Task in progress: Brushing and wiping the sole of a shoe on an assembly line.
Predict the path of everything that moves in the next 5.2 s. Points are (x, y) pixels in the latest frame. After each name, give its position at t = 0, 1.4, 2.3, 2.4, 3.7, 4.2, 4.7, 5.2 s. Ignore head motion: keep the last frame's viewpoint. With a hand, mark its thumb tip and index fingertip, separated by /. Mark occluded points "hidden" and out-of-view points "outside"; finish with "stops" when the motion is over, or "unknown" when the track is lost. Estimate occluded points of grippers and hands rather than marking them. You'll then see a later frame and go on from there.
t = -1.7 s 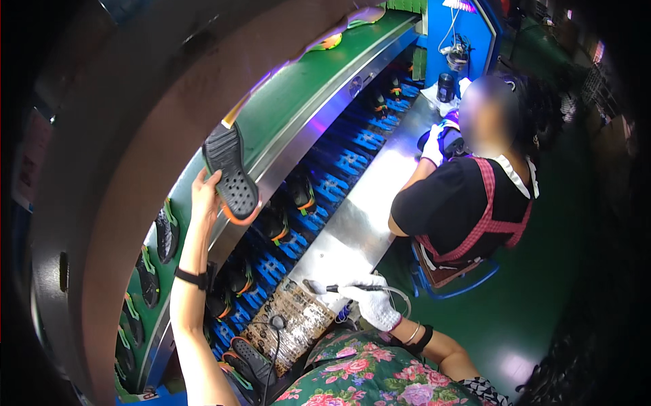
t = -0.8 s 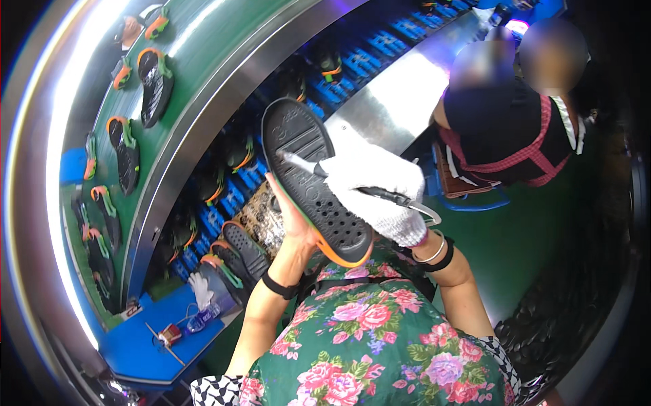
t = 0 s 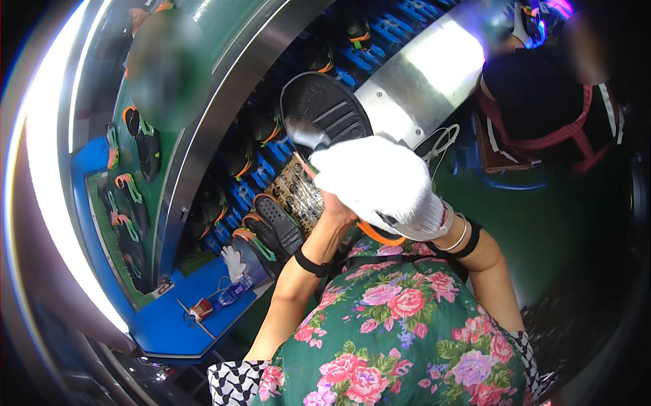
black shoe sole with orange and green trim: (336, 142) (306, 140) (297, 134) (297, 133) (299, 117) (303, 108) (313, 103) (316, 107)
glue brush with feed tube: (341, 167) (355, 175) (367, 190) (369, 185) (383, 186) (391, 183) (384, 186) (393, 182)
left hand: (297, 160)/(345, 132) (266, 152)/(342, 132) (262, 154)/(319, 122) (267, 153)/(319, 121) (271, 133)/(325, 112) (269, 124)/(338, 108) (249, 128)/(338, 91) (252, 131)/(333, 80)
right hand: (350, 185)/(332, 168) (356, 197)/(345, 186) (371, 205)/(362, 195) (375, 202)/(367, 190) (384, 198)/(380, 190) (391, 192)/(386, 183) (388, 201)/(386, 194) (401, 197)/(396, 191)

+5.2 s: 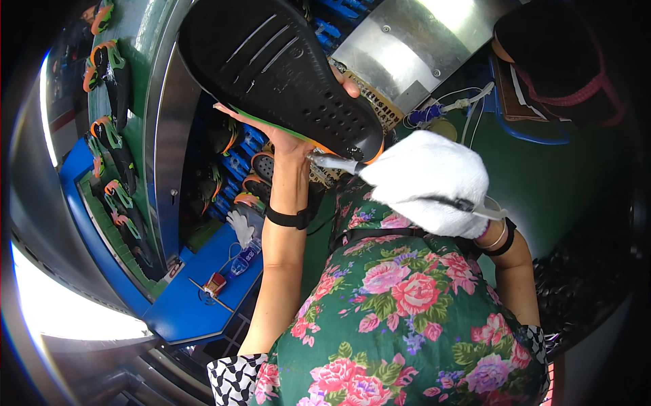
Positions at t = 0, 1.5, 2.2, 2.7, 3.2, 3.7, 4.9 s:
black shoe sole with orange and green trim: (285, 79) (313, 60) (325, 48) (307, 64) (322, 54) (346, 53) (386, 79)
glue brush with feed tube: (384, 181) (417, 161) (419, 162) (396, 177) (407, 156) (406, 179) (434, 56)
left hand: (215, 121)/(301, 43) (228, 72)/(343, 41) (215, 55)/(365, 25) (209, 61)/(343, 28) (231, 39)/(350, 16) (244, 36)/(356, 18) (368, 60)/(404, 61)
right hand: (395, 198)/(388, 195) (416, 172)/(418, 168) (415, 180)/(408, 176) (394, 195)/(390, 193) (406, 172)/(400, 165) (411, 204)/(401, 200) (434, 63)/(425, 51)

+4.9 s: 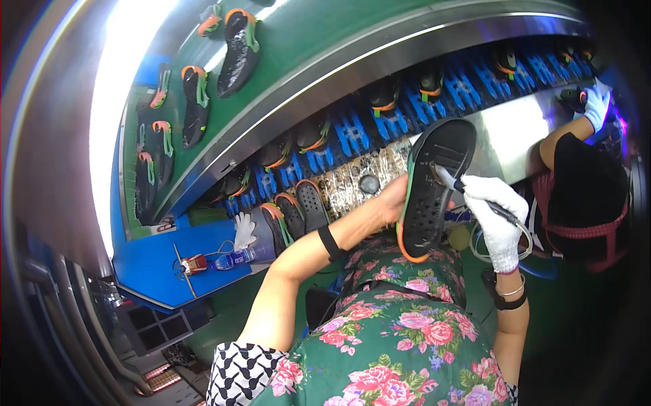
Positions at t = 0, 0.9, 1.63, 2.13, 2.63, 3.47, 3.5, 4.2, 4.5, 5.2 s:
black shoe sole with orange and green trim: (432, 188) (410, 177) (414, 164) (408, 143) (395, 140) (413, 139) (414, 140) (448, 170) (445, 164) (420, 169)
glue brush with feed tube: (473, 193) (452, 212) (431, 208) (438, 208) (435, 231) (421, 256) (415, 261) (419, 254) (418, 251) (459, 198)
left hand: (428, 168)/(451, 182) (379, 161)/(442, 170) (390, 160)/(443, 170) (376, 140)/(441, 139) (361, 134)/(436, 132) (371, 133)/(442, 142) (371, 135)/(444, 142) (399, 147)/(430, 161) (398, 141)/(430, 152) (386, 155)/(425, 162)
right hand: (471, 197)/(470, 188) (445, 224)/(445, 206) (430, 221)/(429, 201) (426, 226)/(425, 211) (422, 246)/(421, 237) (416, 266)/(409, 260) (417, 270)/(410, 263) (414, 276)/(401, 264) (416, 268)/(414, 264) (446, 212)/(437, 200)

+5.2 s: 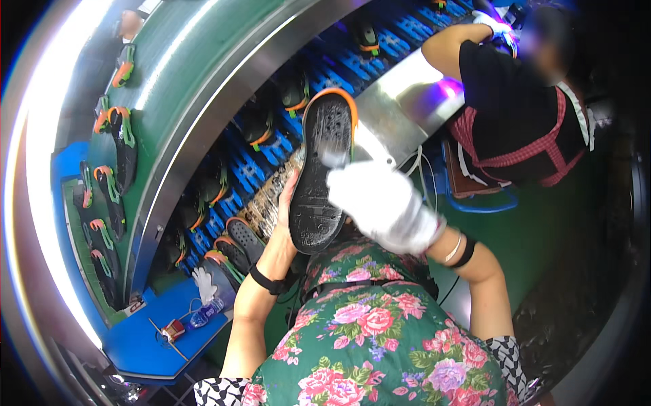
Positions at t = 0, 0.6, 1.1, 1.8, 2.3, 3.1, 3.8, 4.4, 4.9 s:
black shoe sole with orange and green trim: (322, 171) (215, 159) (156, 71) stops
black shoe sole with orange and green trim: hidden hidden hidden outside outside (289, 176) (310, 179) (316, 159) (300, 150)
glue brush with feed tube: (356, 185) (407, 188) (372, 173) (398, 172) (415, 167) (409, 153) (330, 164) (317, 176) (330, 151)
left hand: (288, 171)/(325, 161) (194, 179)/(224, 154) (114, 116)/(160, 72) outside outside (286, 192)/(308, 175) (259, 187)/(297, 156) (267, 170)/(330, 152) (275, 156)/(328, 147)
right hand: (351, 202)/(335, 196) (413, 191)/(415, 179) (376, 177)/(373, 172) (401, 179)/(400, 172) (418, 172)/(415, 163) (414, 158)/(412, 157) (329, 182)/(314, 164) (330, 187)/(312, 159) (338, 178)/(323, 161)

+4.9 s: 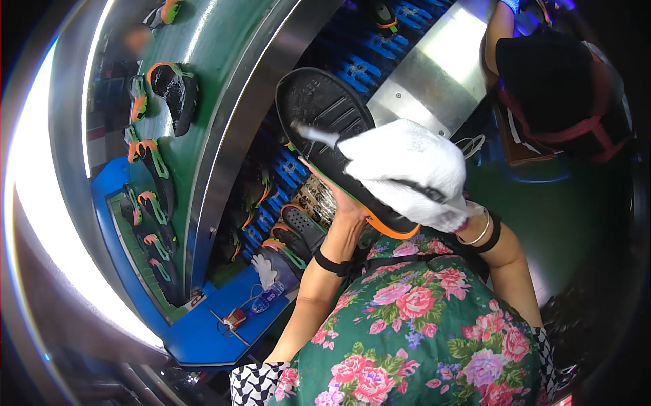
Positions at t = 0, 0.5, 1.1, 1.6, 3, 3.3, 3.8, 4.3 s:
black shoe sole with orange and green trim: (336, 147) (330, 147) (321, 139) (313, 140) (316, 132) (318, 127) (320, 118) (318, 116)
glue brush with feed tube: (361, 157) (360, 195) (373, 205) (389, 199) (403, 203) (406, 200) (411, 202) (413, 198)
left hand: (312, 157)/(364, 137) (293, 162)/(342, 136) (271, 165)/(349, 134) (261, 172)/(332, 123) (273, 165)/(334, 119) (279, 155)/(338, 118) (290, 151)/(352, 125) (254, 163)/(339, 103)
right hand: (372, 181)/(355, 168) (361, 210)/(347, 200) (374, 226)/(360, 216) (395, 215)/(389, 210) (405, 215)/(400, 209) (409, 211)/(405, 205) (414, 217)/(409, 211) (417, 217)/(410, 210)

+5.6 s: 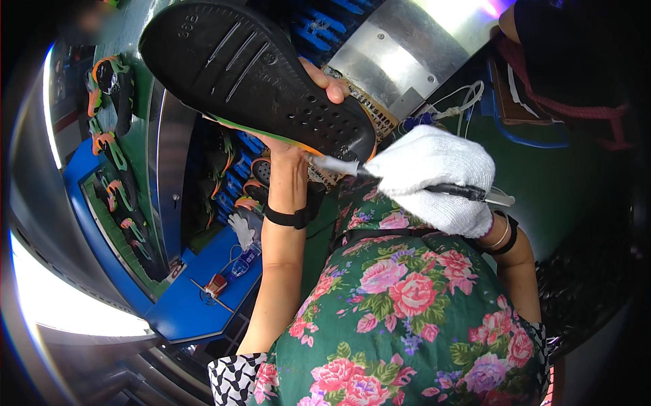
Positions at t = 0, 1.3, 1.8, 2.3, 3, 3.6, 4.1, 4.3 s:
black shoe sole with orange and green trim: (264, 83) (354, 87) (354, 88) (342, 95) (344, 90) (305, 71) (277, 56) (269, 58)
glue brush with feed tube: (389, 178) (393, 153) (394, 96) (391, 107) (339, 98) (329, 114) (344, 117) (354, 125)
left hand: (237, 113)/(299, 78) (284, 59)/(367, 66) (345, 98)/(374, 89) (309, 119)/(362, 96) (307, 110)/(362, 84) (279, 88)/(334, 49) (257, 81)/(328, 31) (249, 81)/(317, 31)
right hand: (389, 193)/(386, 186) (392, 166)/(389, 160) (392, 104)/(380, 97) (386, 115)/(378, 104) (353, 123)/(329, 109) (350, 137)/(332, 114) (349, 142)/(325, 124) (365, 149)/(343, 131)

